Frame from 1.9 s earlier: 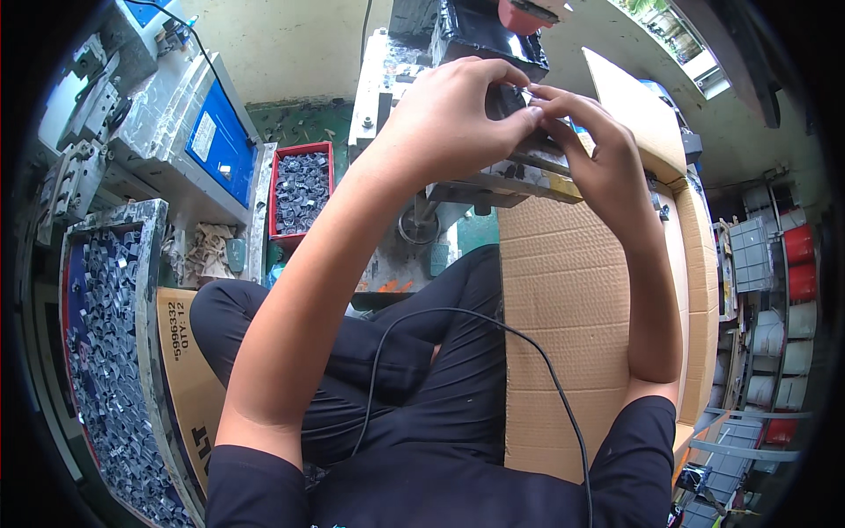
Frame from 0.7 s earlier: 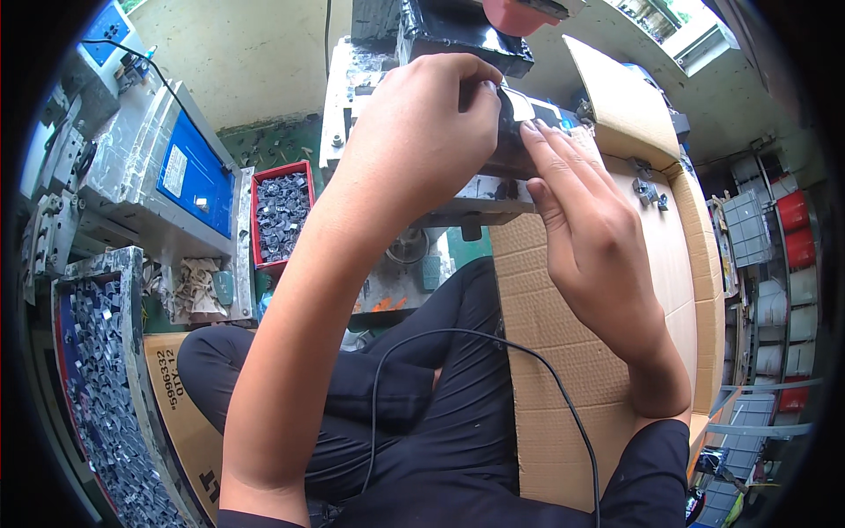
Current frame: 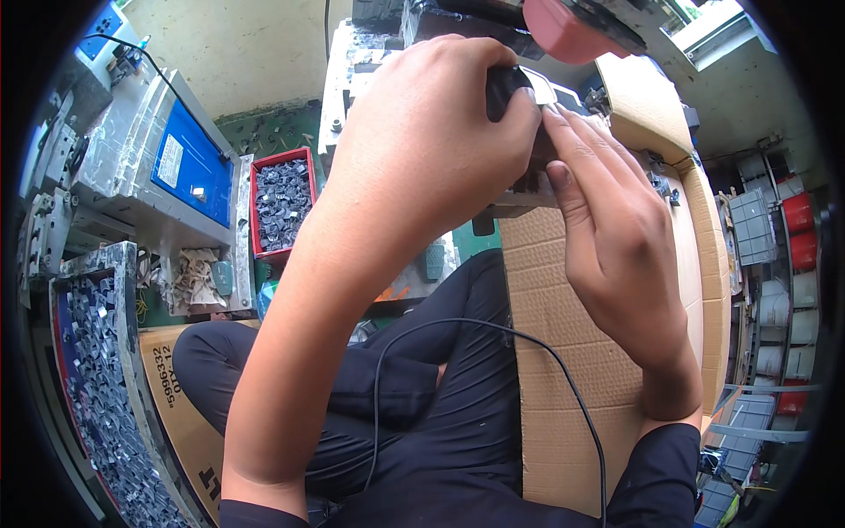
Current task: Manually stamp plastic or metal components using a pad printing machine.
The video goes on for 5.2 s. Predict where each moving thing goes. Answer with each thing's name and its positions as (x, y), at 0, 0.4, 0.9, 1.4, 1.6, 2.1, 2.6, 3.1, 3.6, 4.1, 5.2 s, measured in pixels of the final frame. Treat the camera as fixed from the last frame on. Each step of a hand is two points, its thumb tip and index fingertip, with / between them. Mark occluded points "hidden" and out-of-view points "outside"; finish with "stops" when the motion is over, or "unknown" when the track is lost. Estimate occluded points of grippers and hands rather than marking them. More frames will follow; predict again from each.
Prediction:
gray curved plastic button: (535, 87) (533, 85) (534, 87) (533, 86) (531, 87) (526, 82) (520, 88) (301, 281) (327, 278) (329, 278) (335, 278)
gray curved plastic button: hidden hidden hidden hidden hidden (657, 185) (646, 175) (613, 88) (525, 77) (533, 89) (536, 101)
left hand: (519, 97)/(497, 67) (510, 90)/(495, 69) (508, 87)/(494, 74) (534, 103)/(507, 68) (535, 103)/(511, 64) (545, 112)/(508, 57) (526, 139)/(495, 55) (301, 290)/(298, 257) (335, 292)/(324, 260) (336, 291)/(326, 260) (340, 295)/(332, 261)

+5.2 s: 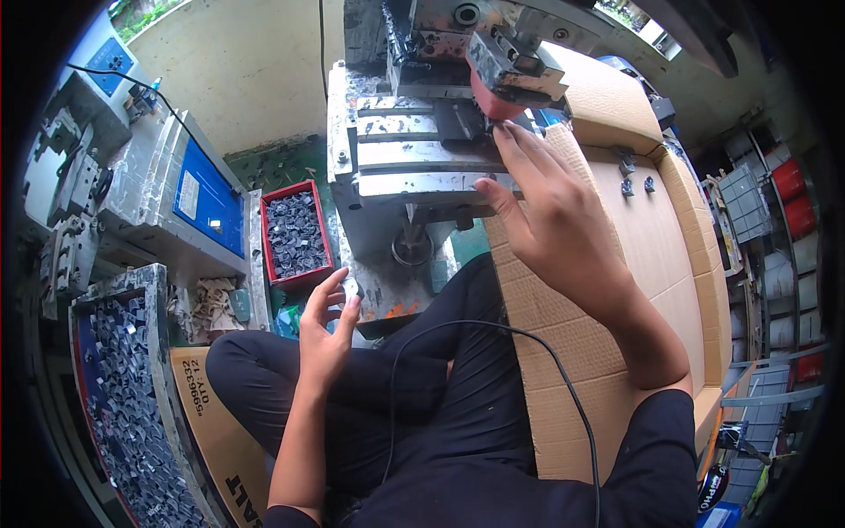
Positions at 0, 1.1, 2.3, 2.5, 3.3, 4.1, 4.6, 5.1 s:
gray curved plastic button: (350, 286) (403, 389) (401, 392) (402, 392) (389, 381) hidden hidden hidden
gray curved plastic button: (491, 123) (528, 89) (420, 402) (421, 403) (415, 395) (414, 380) (417, 387) (420, 394)
left hand: (356, 300)/(347, 272) (396, 428)/(413, 341) (400, 440)/(398, 357) (403, 443)/(399, 361) (388, 428)/(387, 345) (383, 390)/(393, 365) (404, 414)/(402, 388) (407, 417)/(405, 391)
right hand: (485, 185)/(509, 135) (523, 109)/(523, 77) (432, 415)/(426, 373) (434, 417)/(423, 371) (439, 420)/(414, 366) (431, 401)/(418, 349) (430, 410)/(426, 359) (432, 419)/(436, 366)

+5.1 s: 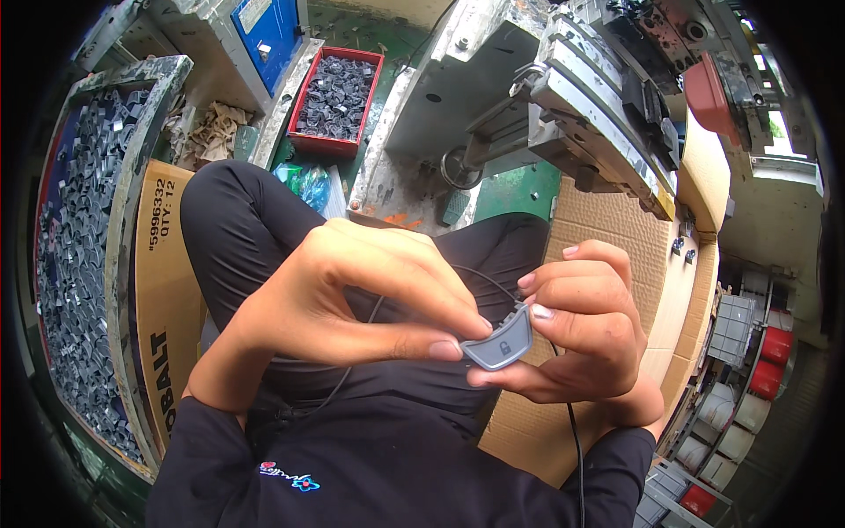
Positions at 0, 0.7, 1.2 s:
gray curved plastic button: (500, 343) (367, 270) (61, 335)
left hand: (446, 359)/(468, 329) (359, 310)/(359, 229) (62, 332)/(61, 326)
right hand: (466, 370)/(533, 318) (508, 323)/(535, 251) (538, 262)/(554, 217)

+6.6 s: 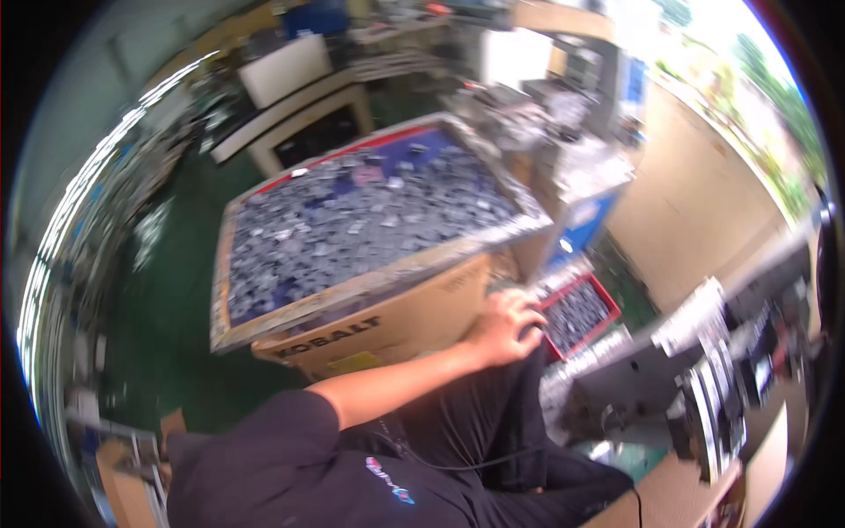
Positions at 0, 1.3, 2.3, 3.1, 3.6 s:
gray curved plastic button: hidden outside (738, 423) (737, 409) (737, 409)
left hand: (537, 333)/(540, 321) (738, 387)/(742, 373) (737, 385)/(747, 380) (738, 393)/(744, 386) (732, 416)/(743, 394)
right hand: (724, 520)/(737, 506) outside (737, 436)/(745, 427) (733, 423)/(740, 415) (731, 442)/(741, 426)

